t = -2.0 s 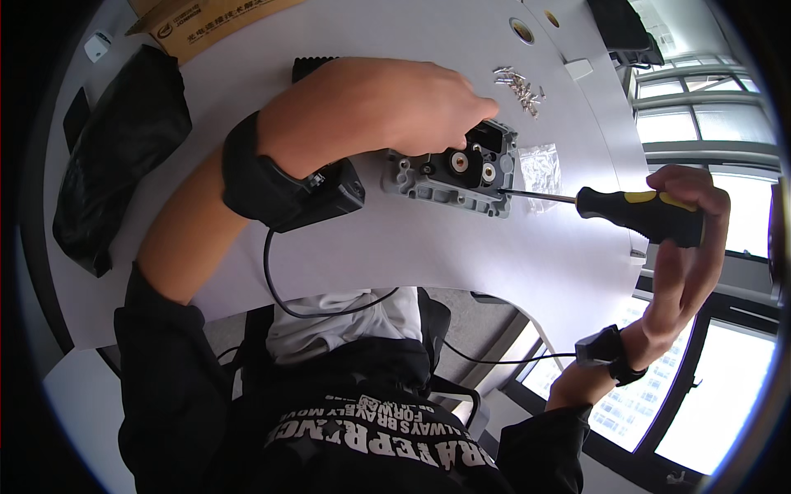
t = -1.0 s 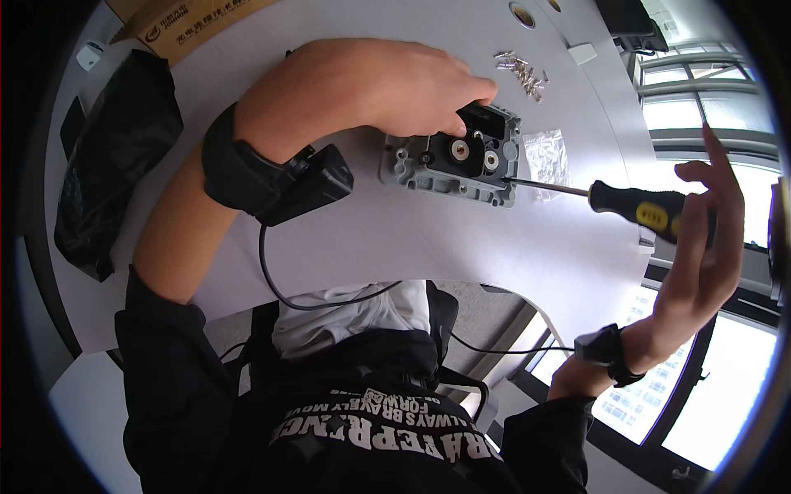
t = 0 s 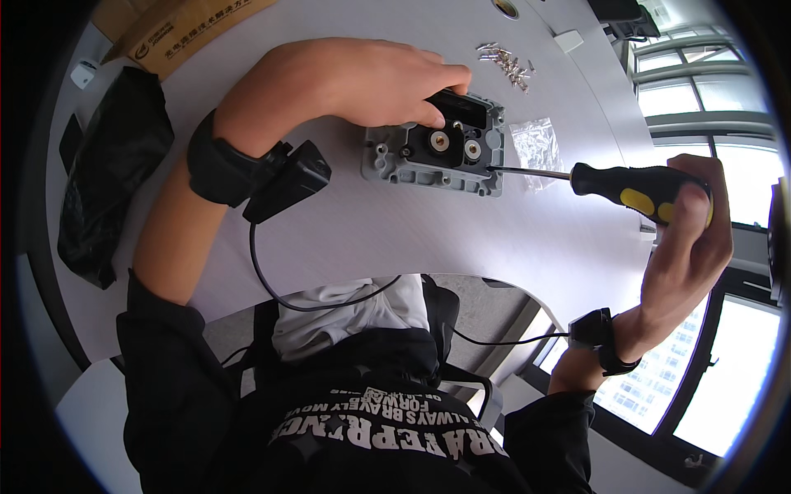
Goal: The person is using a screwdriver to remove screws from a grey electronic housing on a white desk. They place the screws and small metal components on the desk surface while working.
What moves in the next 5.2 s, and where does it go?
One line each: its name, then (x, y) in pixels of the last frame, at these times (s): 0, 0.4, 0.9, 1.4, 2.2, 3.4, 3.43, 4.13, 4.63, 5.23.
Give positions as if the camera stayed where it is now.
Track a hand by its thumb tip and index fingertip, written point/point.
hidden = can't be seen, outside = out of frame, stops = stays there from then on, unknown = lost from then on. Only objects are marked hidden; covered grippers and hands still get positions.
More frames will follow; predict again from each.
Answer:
black and yellow screwdriver: (599, 182) (600, 186) (605, 184) (602, 186) (600, 187) (598, 192) stops
right hand: (664, 177)/(673, 157) (668, 240)/(676, 140) (669, 223)/(677, 140) (685, 236)/(677, 126) (654, 182)/(679, 159) (652, 218)/(676, 145) (655, 205)/(678, 144) (668, 226)/(685, 149) (659, 247)/(689, 147) (652, 243)/(667, 163)

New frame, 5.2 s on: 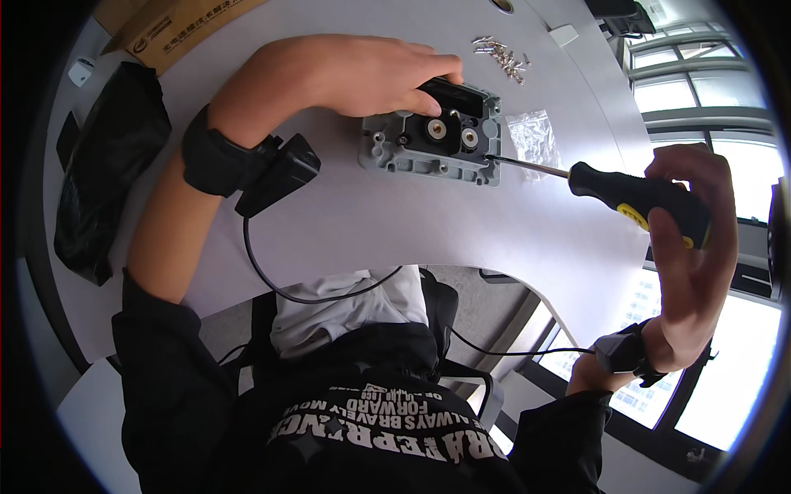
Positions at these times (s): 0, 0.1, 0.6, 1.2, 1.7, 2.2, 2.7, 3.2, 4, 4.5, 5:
right hand: (653, 228)/(665, 148) (654, 229)/(662, 155) (694, 191)/(674, 157) (665, 215)/(674, 160) (646, 222)/(672, 159) (650, 203)/(671, 149) (653, 234)/(681, 157) (666, 240)/(682, 159) (668, 233)/(699, 146) (659, 233)/(674, 154) (665, 218)/(680, 152)

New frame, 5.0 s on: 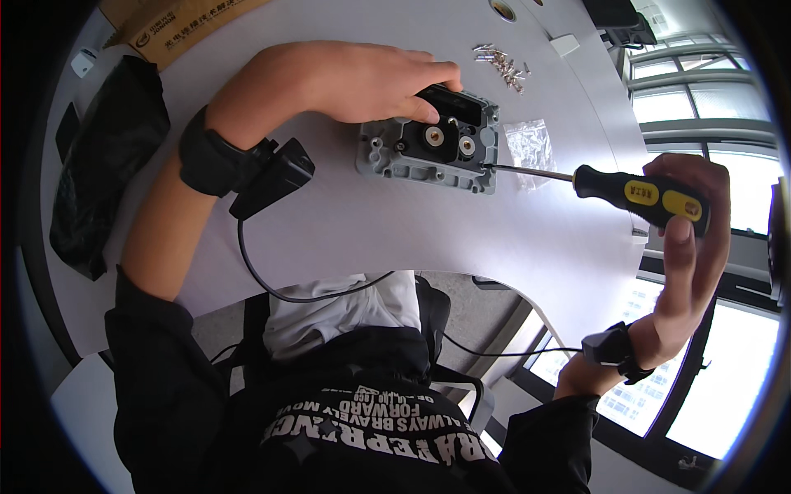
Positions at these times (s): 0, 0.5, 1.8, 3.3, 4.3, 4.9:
black and yellow screwdriver: (599, 185) (603, 192) (557, 202) (553, 199) (589, 169) (531, 122)
grey electronic housing: (429, 141) (426, 138) (455, 161) (455, 161) (430, 129) (430, 128)
small silver screw: (483, 165) (483, 165) hidden (263, 148) (250, 154) (250, 154)
left hand: (427, 114)/(439, 87) (421, 112)/(440, 83) (475, 130)/(474, 115) (255, 149)/(253, 140) (388, 165)/(403, 100) (388, 170)/(403, 106)
right hand: (657, 227)/(674, 162) (654, 240)/(683, 177) (587, 229)/(578, 215) (589, 225)/(579, 206) (698, 224)/(682, 150) (645, 114)/(641, 62)

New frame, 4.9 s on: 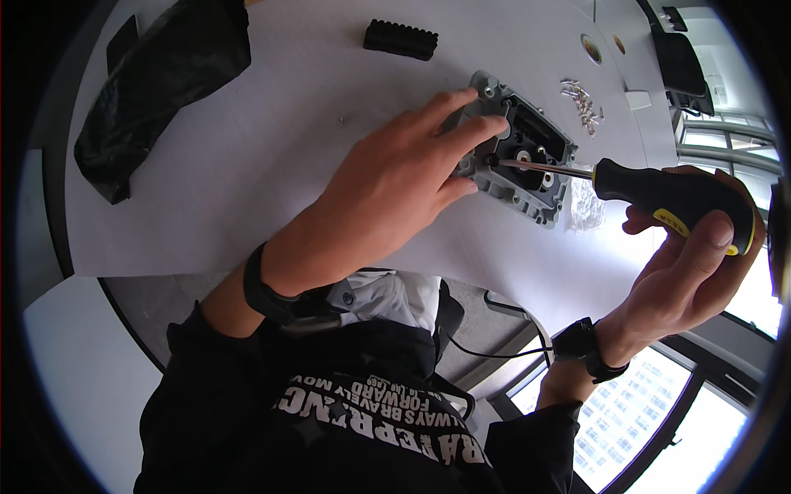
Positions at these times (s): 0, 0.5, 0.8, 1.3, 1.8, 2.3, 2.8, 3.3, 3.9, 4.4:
black and yellow screwdriver: (620, 183) (616, 160) (619, 173) (650, 164) (663, 124) (658, 145) (626, 156) (663, 132) (609, 148) (645, 113)
grey electronic housing: (517, 151) (510, 150) (514, 151) (539, 173) stops
left hand: (462, 178)/(500, 121) (459, 180)/(496, 122) (460, 181)/(498, 121) (615, 179)/(631, 79) (669, 209)/(648, 106) (756, 207)/(708, 122) (726, 250)/(652, 137) unknown
right hand: (716, 214)/(722, 163) (696, 184)/(716, 132) (706, 240)/(709, 117) (698, 212)/(733, 86) (684, 98)/(690, 68) unknown

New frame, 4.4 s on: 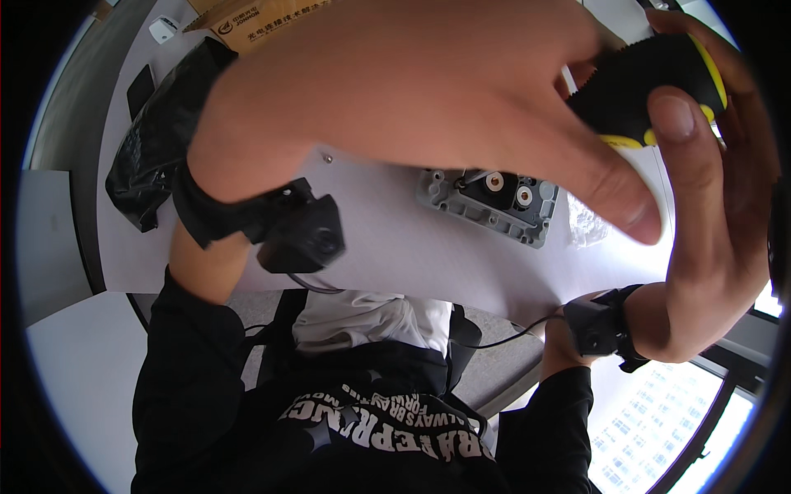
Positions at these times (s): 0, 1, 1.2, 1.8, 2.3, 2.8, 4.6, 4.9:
black and yellow screwdriver: (591, 111) (598, 163) (588, 158) (592, 181) (556, 157) (578, 148) (590, 170) (586, 175)
right hand: (647, 115)/(664, 46) (649, 141)/(661, 45) (648, 115)/(662, 43) (669, 238)/(643, 47) (642, 176)/(639, 53) (628, 125)/(641, 45) (644, 172)/(649, 51) (637, 158)/(669, 50)

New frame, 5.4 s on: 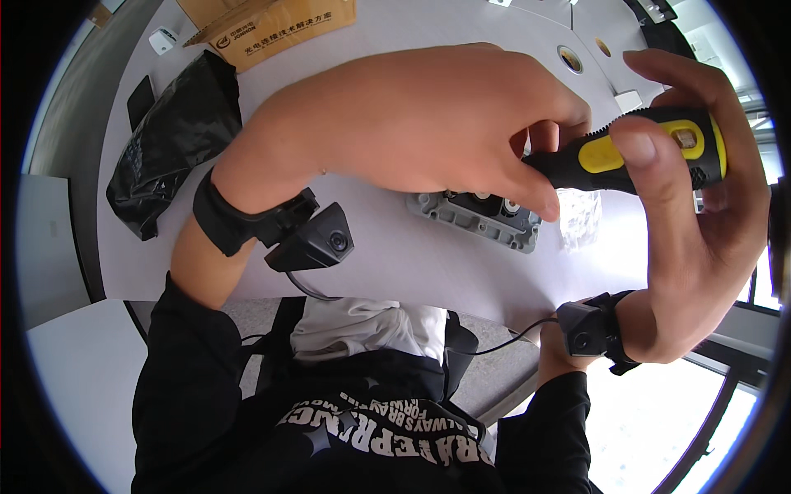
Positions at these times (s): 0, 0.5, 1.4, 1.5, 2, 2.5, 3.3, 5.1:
black and yellow screwdriver: (566, 168) (563, 161) (565, 159) (565, 168) (555, 159) (587, 151) (631, 164) hidden
left hand: (547, 208)/(535, 158) (509, 223)/(528, 148) (570, 193)/(540, 161) (571, 208)/(549, 161) (552, 229)/(546, 168) (438, 201)/(446, 160) (446, 179)/(441, 177) (295, 168)/(297, 156)
right hand: (606, 146)/(646, 61) (585, 240)/(627, 18) (608, 111)/(638, 52) (610, 111)/(638, 49) (596, 121)/(628, 48) (628, 105)/(659, 57) (645, 121)/(675, 83) unknown

